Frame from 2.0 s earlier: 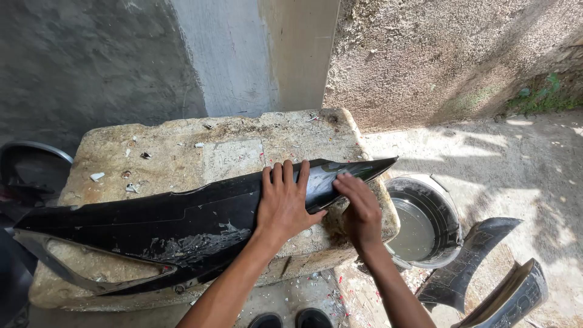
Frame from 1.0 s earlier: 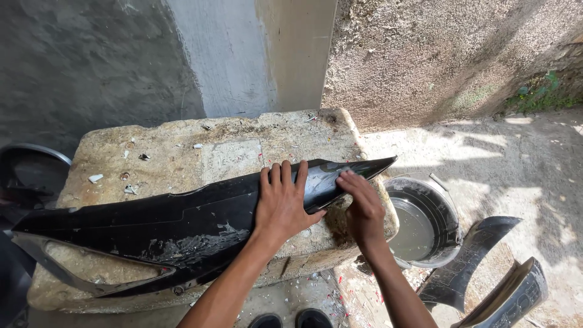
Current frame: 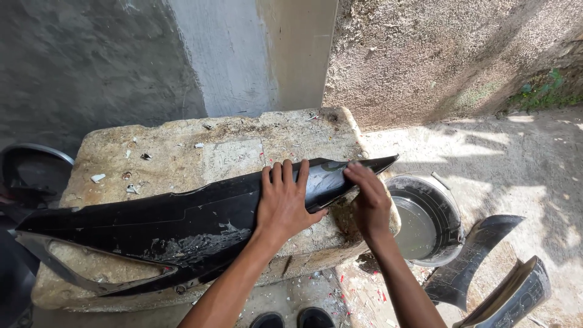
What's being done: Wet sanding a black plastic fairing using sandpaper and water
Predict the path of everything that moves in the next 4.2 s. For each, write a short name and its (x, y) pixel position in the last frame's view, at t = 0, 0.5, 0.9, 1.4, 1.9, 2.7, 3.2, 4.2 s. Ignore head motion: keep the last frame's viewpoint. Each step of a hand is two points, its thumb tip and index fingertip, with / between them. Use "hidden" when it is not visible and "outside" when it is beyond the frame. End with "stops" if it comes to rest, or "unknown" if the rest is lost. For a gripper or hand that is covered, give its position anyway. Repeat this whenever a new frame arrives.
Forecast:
small piece of grey sandpaper: (352, 166) (348, 167) (334, 179) (340, 175) (336, 174) (328, 182) stops
right hand: (365, 184)/(344, 170) (361, 185)/(340, 170) (347, 193)/(325, 184) (352, 193)/(331, 181) (348, 192)/(326, 180) (340, 202)/(319, 188) (343, 200)/(322, 186) (347, 205)/(323, 188)

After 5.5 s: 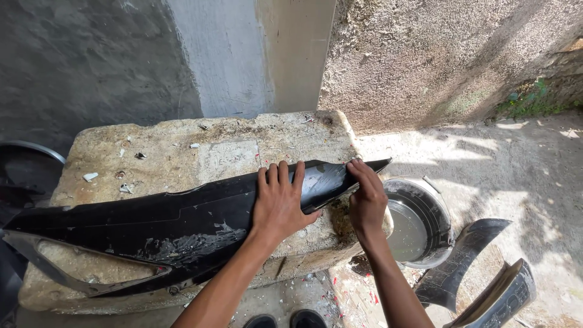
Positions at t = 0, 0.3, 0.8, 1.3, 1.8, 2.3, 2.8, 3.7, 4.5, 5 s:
small piece of grey sandpaper: (353, 162) (334, 175) (337, 173) (337, 169) (339, 170) (338, 170) (339, 169) (331, 175) stops
right hand: (363, 184)/(348, 165) (352, 192)/(326, 182) (353, 190)/(329, 178) (354, 187)/(330, 173) (354, 186)/(332, 173) (354, 188)/(331, 174) (355, 189)/(332, 173) (347, 196)/(320, 184) (348, 197)/(324, 182) (345, 200)/(322, 186)

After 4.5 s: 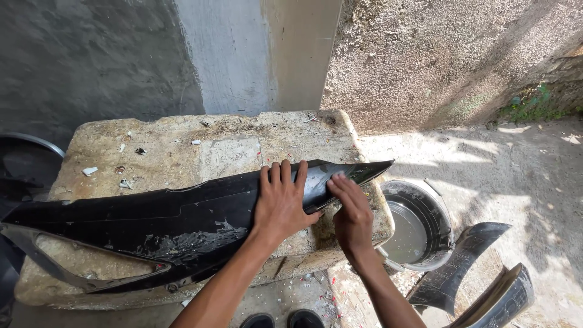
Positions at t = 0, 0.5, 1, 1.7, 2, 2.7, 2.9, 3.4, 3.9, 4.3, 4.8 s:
small piece of grey sandpaper: (337, 176) (334, 180) (334, 181) (338, 169) (333, 181) (345, 167) (343, 170) (341, 171) (339, 174) (348, 164) (348, 164)
right hand: (350, 198)/(327, 182) (347, 201)/(325, 187) (348, 203)/(324, 188) (352, 186)/(333, 173) (345, 202)/(324, 187) (359, 183)/(338, 170) (357, 194)/(336, 177) (354, 195)/(333, 178) (352, 197)/(330, 181) (360, 183)/(340, 168) (361, 184)/(341, 166)

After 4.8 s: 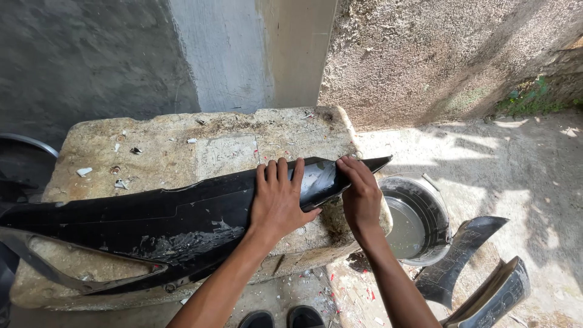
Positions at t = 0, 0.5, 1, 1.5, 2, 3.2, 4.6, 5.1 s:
small piece of grey sandpaper: (344, 160) (343, 160) (340, 162) (339, 160) (339, 163) (325, 182) (329, 178) (329, 177)
right hand: (358, 180)/(338, 162) (356, 178)/(337, 161) (351, 178)/(333, 164) (349, 177)/(333, 163) (351, 181)/(332, 165) (343, 202)/(317, 190) (347, 198)/(321, 183) (347, 196)/(321, 183)

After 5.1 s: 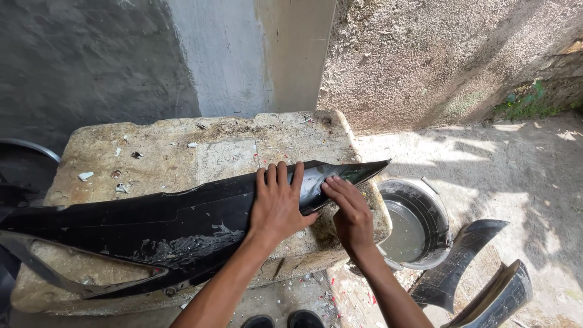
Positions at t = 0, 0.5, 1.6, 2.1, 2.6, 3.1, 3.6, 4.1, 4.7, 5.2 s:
small piece of grey sandpaper: (330, 179) (333, 176) (358, 167) (360, 166) (362, 165) (354, 168) (357, 171) (347, 174) (356, 170) (359, 171)
right hand: (348, 198)/(322, 185) (350, 196)/(324, 182) (368, 188)/(352, 169) (370, 190)/(355, 169) (370, 186)/(358, 169) (362, 186)/(349, 171) (354, 181)/(350, 174) (347, 180)/(341, 178) (359, 171)/(353, 172) (361, 172)/(356, 173)

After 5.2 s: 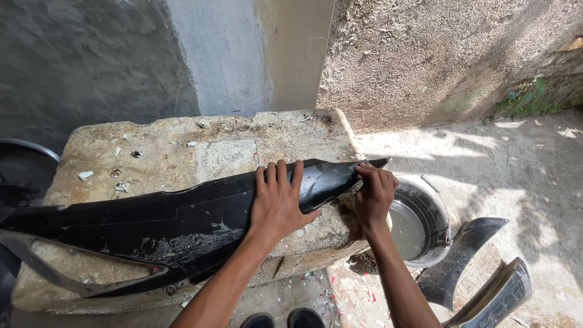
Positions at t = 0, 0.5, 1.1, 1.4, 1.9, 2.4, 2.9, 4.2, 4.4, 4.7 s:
small piece of grey sandpaper: (359, 169) (358, 168) (343, 175) (350, 169) (355, 166) (352, 169) (358, 165) (330, 184) (351, 168) (332, 182)
right hand: (361, 170)/(356, 171) (359, 169)/(355, 170) (340, 183)/(334, 182) (356, 172)/(347, 171) (359, 171)/(351, 172) (357, 172)/(350, 172) (363, 169)/(355, 169) (333, 188)/(323, 190) (355, 173)/(348, 171) (332, 186)/(326, 188)

